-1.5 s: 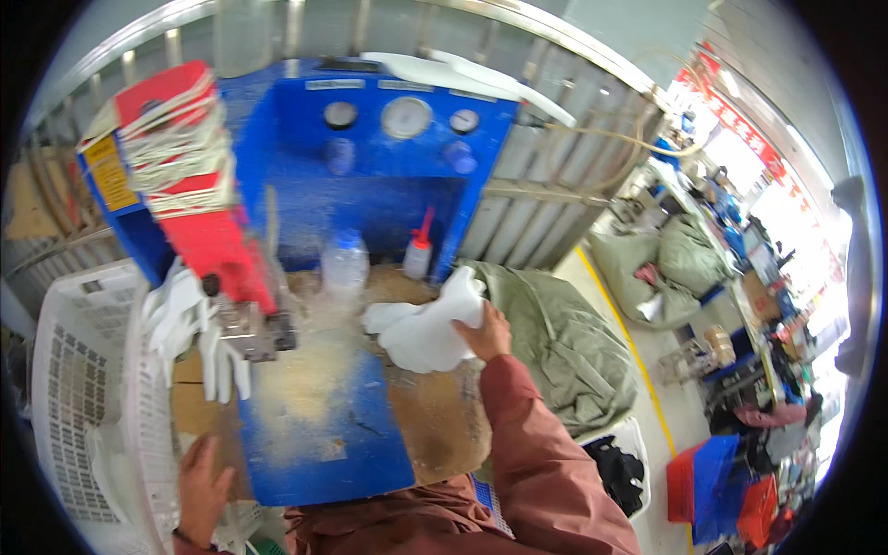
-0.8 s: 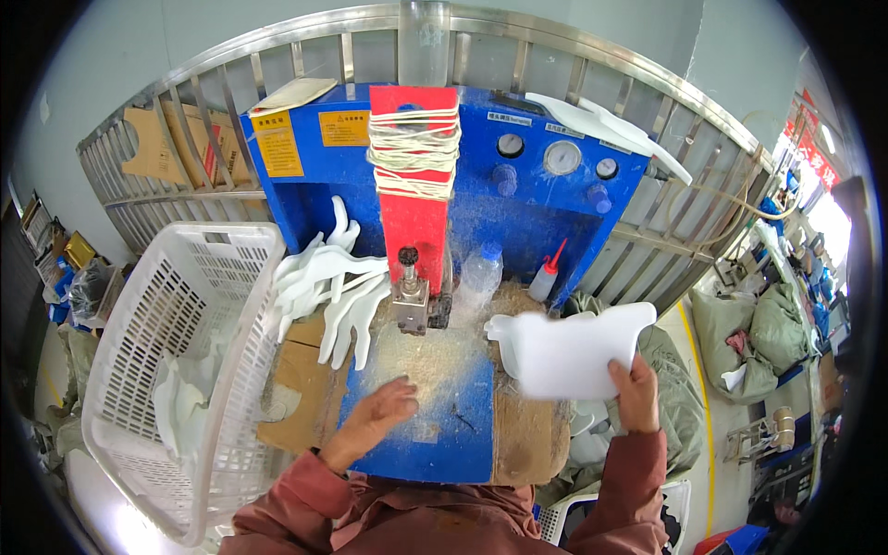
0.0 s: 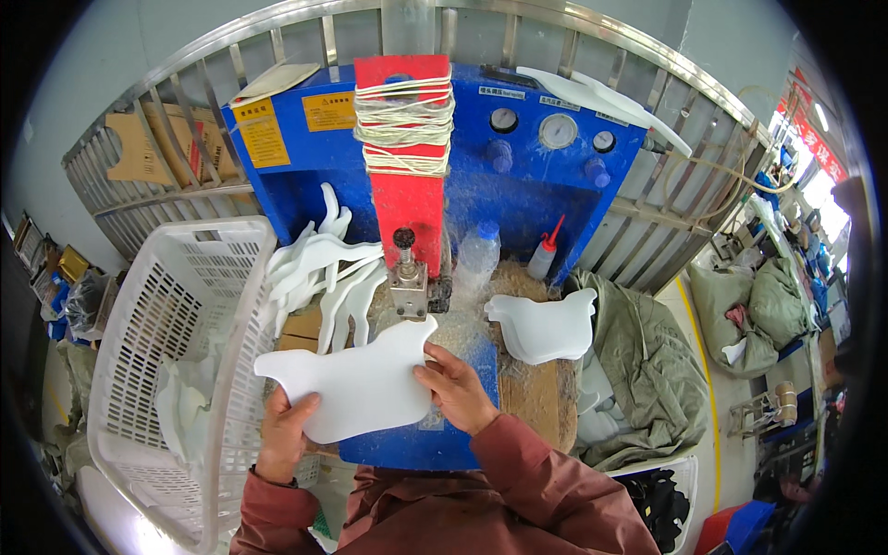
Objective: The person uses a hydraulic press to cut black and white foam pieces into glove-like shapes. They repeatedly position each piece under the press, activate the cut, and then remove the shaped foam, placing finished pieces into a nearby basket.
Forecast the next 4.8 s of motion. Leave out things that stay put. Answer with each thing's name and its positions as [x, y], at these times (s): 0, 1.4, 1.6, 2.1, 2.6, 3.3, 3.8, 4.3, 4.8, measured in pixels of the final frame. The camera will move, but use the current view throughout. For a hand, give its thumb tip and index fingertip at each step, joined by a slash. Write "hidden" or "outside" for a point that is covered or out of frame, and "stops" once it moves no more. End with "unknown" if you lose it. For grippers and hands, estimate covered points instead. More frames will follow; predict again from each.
wide white foam panel with winged corners: [355, 388] [402, 360] [412, 357] [424, 348] [423, 360] [460, 375] [483, 382] [490, 394] [442, 417]
left hand: [315, 397]/[313, 370] [356, 361]/[357, 338] [369, 357]/[371, 333] [376, 348]/[378, 326] [373, 360]/[373, 329] [412, 372]/[414, 345] [439, 378]/[442, 349] [444, 393]/[447, 375] [327, 335]/[311, 316]
right hand: [417, 372]/[412, 348] [460, 354]/[457, 333] [473, 349]/[469, 329] [484, 337]/[479, 318] [486, 348]/[479, 328] [522, 370]/[516, 349] [544, 379]/[540, 357] [547, 393]/[543, 375] [532, 416]/[533, 408]

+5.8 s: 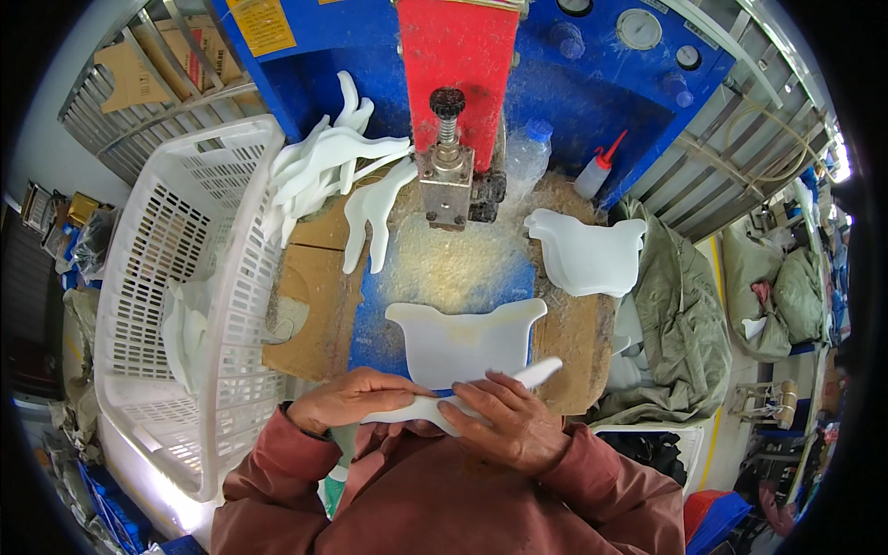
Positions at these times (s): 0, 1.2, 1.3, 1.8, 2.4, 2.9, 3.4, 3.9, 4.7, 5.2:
wide white foam panel with winged corners: [466, 344] [442, 357] [440, 357] [441, 360] [466, 364] [474, 366] [473, 366] [452, 358] stops
narrow curved white foam strip: [458, 411] [461, 318] [461, 320] [454, 321] [468, 322] stops
left hand: [409, 399]/[428, 390] [389, 322]/[390, 309] [390, 320]/[391, 308] [388, 318]/[389, 302] [431, 330]/[438, 315] [450, 339]/[454, 316] [461, 340]/[467, 319] [493, 342]/[498, 324] stops
right hand: [469, 433]/[447, 403] [453, 361]/[448, 328] [453, 359]/[449, 326] [454, 353]/[449, 329] [517, 336]/[514, 321] [513, 316]/[511, 308] [509, 323]/[505, 313] [534, 328]/[536, 319] [535, 312]/[539, 308] [528, 311]/[538, 311]

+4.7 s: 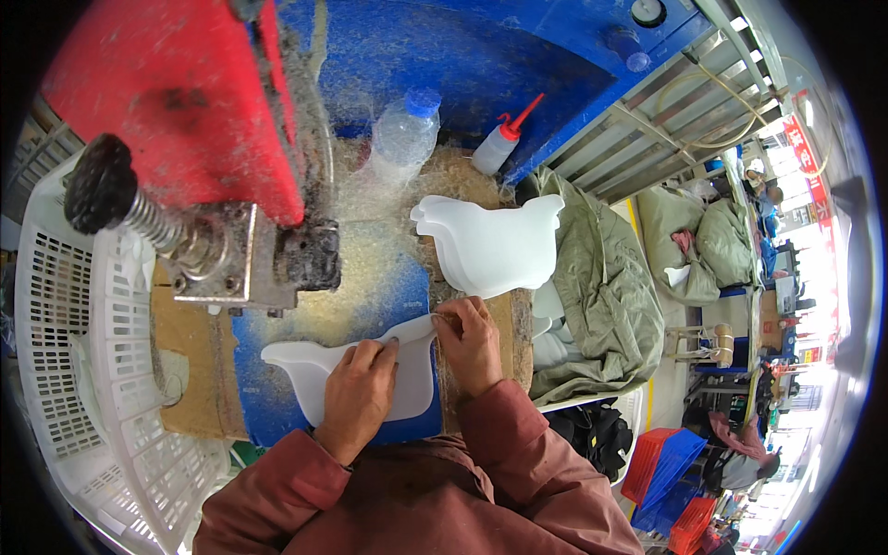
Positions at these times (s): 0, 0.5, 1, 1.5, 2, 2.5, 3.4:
wide white foam panel with winged corners: [355, 384] [360, 380] [382, 370] [385, 362] [326, 420] [373, 411] [374, 438]
narrow curved white foam strip: [354, 354] [358, 351] [370, 336] [374, 330] [327, 392] [358, 374] [367, 408]
left hand: [393, 368]/[395, 344] [390, 365]/[395, 342] [391, 346]/[392, 325] [385, 337]/[388, 319] [248, 359]/[254, 336] [325, 416]/[326, 397] [221, 402]/[234, 387]
right hand: [437, 320]/[441, 314] [430, 315]/[442, 312] [450, 298]/[449, 302] [424, 309]/[432, 290] [361, 423]/[354, 405] [410, 356]/[419, 325] [475, 434]/[490, 398]

